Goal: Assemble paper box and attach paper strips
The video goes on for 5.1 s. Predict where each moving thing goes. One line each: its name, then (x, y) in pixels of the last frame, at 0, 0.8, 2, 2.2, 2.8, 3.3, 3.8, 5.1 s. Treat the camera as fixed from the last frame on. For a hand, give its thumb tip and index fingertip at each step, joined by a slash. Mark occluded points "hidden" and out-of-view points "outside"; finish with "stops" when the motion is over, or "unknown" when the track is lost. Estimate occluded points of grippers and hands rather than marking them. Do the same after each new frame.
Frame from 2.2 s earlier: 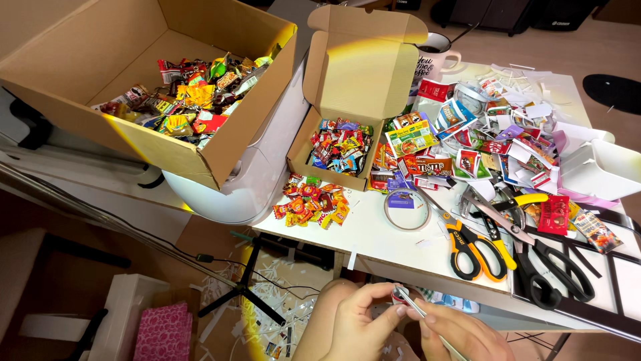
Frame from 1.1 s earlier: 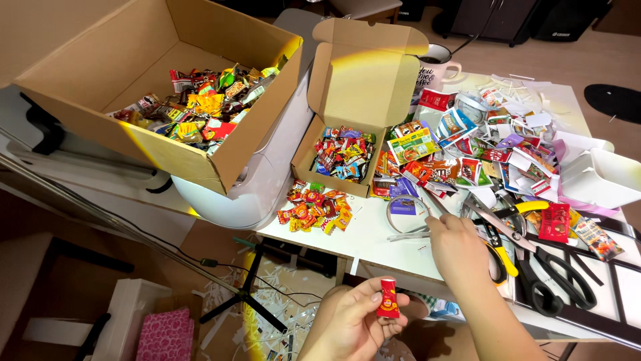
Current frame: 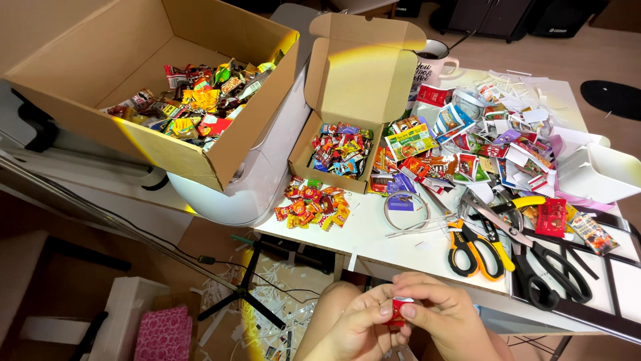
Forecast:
small red snack packet: (399, 312) (398, 313) (388, 301) (391, 300) (391, 292) (389, 304) (386, 299) (396, 293)
left hand: (393, 307)/(403, 295) (395, 308)/(401, 298) (387, 295)/(390, 297) (387, 290)/(390, 295) (390, 302)/(388, 290) (390, 308)/(391, 301) (387, 302)/(385, 294) (386, 295)/(380, 306)
right hand: (401, 309)/(397, 295) (400, 306)/(396, 303) (399, 287)/(396, 288) (403, 286)/(406, 300) (407, 281)/(399, 291) (405, 290)/(403, 304) (401, 294)/(397, 303) (417, 287)/(411, 298)

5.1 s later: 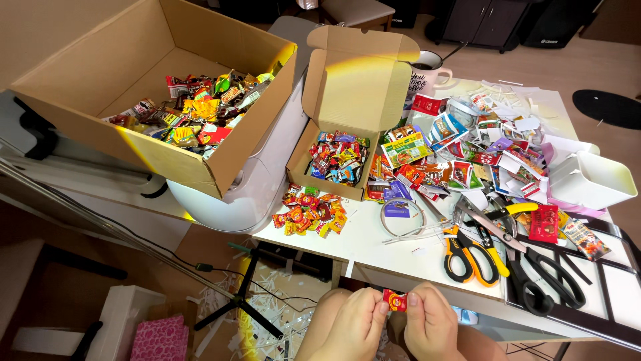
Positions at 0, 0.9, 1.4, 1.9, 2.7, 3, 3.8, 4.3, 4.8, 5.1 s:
small red snack packet: (395, 301) (413, 295) (408, 293) (392, 278) (366, 269) (370, 273) (375, 276) (391, 292) (405, 305) (398, 303)
black-handled pinking shears: (524, 254) (524, 254) (526, 256) (536, 251) (392, 316) (393, 317) (393, 318) (439, 283) (459, 288) (449, 276)
left hand: (385, 303)/(378, 315) (407, 292)/(397, 296) (401, 289)/(392, 283) (382, 272)/(374, 278) (355, 266)/(345, 272) (359, 268)/(350, 274) (363, 271)/(354, 277) (380, 285)/(371, 292) (401, 306)/(393, 303) (396, 305)/(387, 310)
right hand: (416, 295)/(409, 307) (504, 279)/(497, 262) (550, 296)/(539, 268) (543, 298)/(549, 248) (400, 323)/(378, 319) (402, 330)/(381, 317) outside/(383, 319) (415, 334)/(421, 286) (414, 315)/(441, 283) (415, 307)/(438, 272)

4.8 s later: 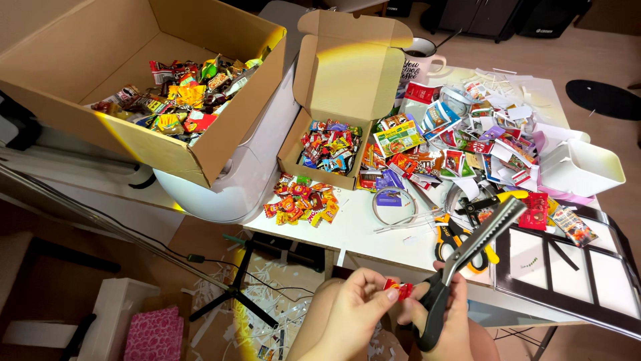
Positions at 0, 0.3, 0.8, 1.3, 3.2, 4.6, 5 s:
small red snack packet: (398, 290) (391, 288) (396, 283) (395, 282) (359, 262) (364, 268) (386, 291)
black-handled pinking shears: (450, 271) (441, 259) (444, 263) (438, 268) (380, 302) (390, 297) (440, 266)
left hand: (394, 290)/(386, 287) (389, 289)/(380, 295) (394, 298)/(394, 295) (384, 289)/(384, 296) (356, 266)/(357, 256) (364, 274)/(362, 257) (386, 297)/(381, 289)
right hand: (406, 300)/(433, 267) (407, 292)/(430, 258) (405, 292)/(430, 264) (397, 294)/(425, 265) (387, 321)/(370, 303) (373, 355)/(371, 299) (399, 298)/(425, 257)

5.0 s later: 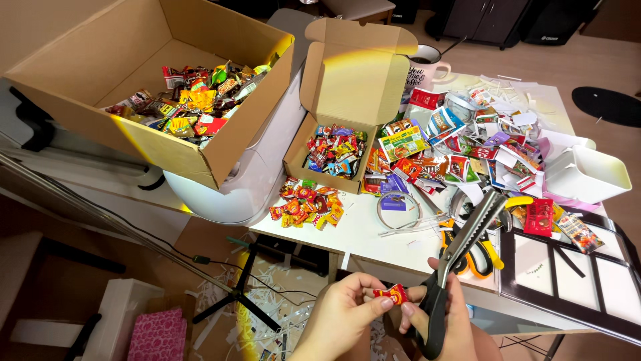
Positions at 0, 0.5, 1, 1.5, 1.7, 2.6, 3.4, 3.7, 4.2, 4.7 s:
small red snack packet: (391, 295) (394, 297) (396, 309) (390, 294) (390, 292) hidden hidden hidden hidden hidden
black-handled pinking shears: (445, 271) (449, 271) (446, 268) (445, 268) (444, 267) (528, 242) (536, 243) (541, 248) stops
thin tape roll: (399, 212) (399, 212) (399, 212) (399, 212) (399, 212) (399, 212) (419, 222) (418, 224) (414, 228) (413, 224)
white-backed printed paper wrapper: hidden hidden hidden hidden hidden hidden hidden hidden (397, 180) (438, 201)
left hand: (391, 301)/(385, 293) (381, 293)/(381, 298) (380, 299)/(378, 308) (381, 300)/(376, 304) (381, 298)/(376, 302) (345, 227)/(336, 216) (408, 243)/(408, 237) (413, 248)/(409, 227) (401, 244)/(399, 227) (400, 240)/(401, 225)
right hand: (403, 302)/(430, 262) (407, 299)/(435, 264) (406, 294)/(431, 259) (403, 292)/(433, 258) (401, 293)/(433, 256) (531, 282)/(529, 256) (538, 279)/(538, 245) (445, 227)/(442, 212) (408, 195)/(400, 186) (436, 214)/(439, 205)

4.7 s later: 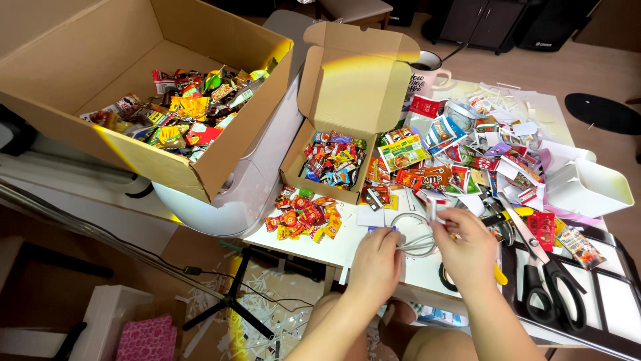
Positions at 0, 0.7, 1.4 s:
white-backed printed paper wrapper: (438, 211) (413, 295) (385, 311)
left hand: (398, 250)/(399, 235) (406, 297)/(409, 279) (369, 317)/(383, 300)
right hand: (435, 224)/(438, 215) (431, 300)/(424, 293) (411, 264)/(410, 258)

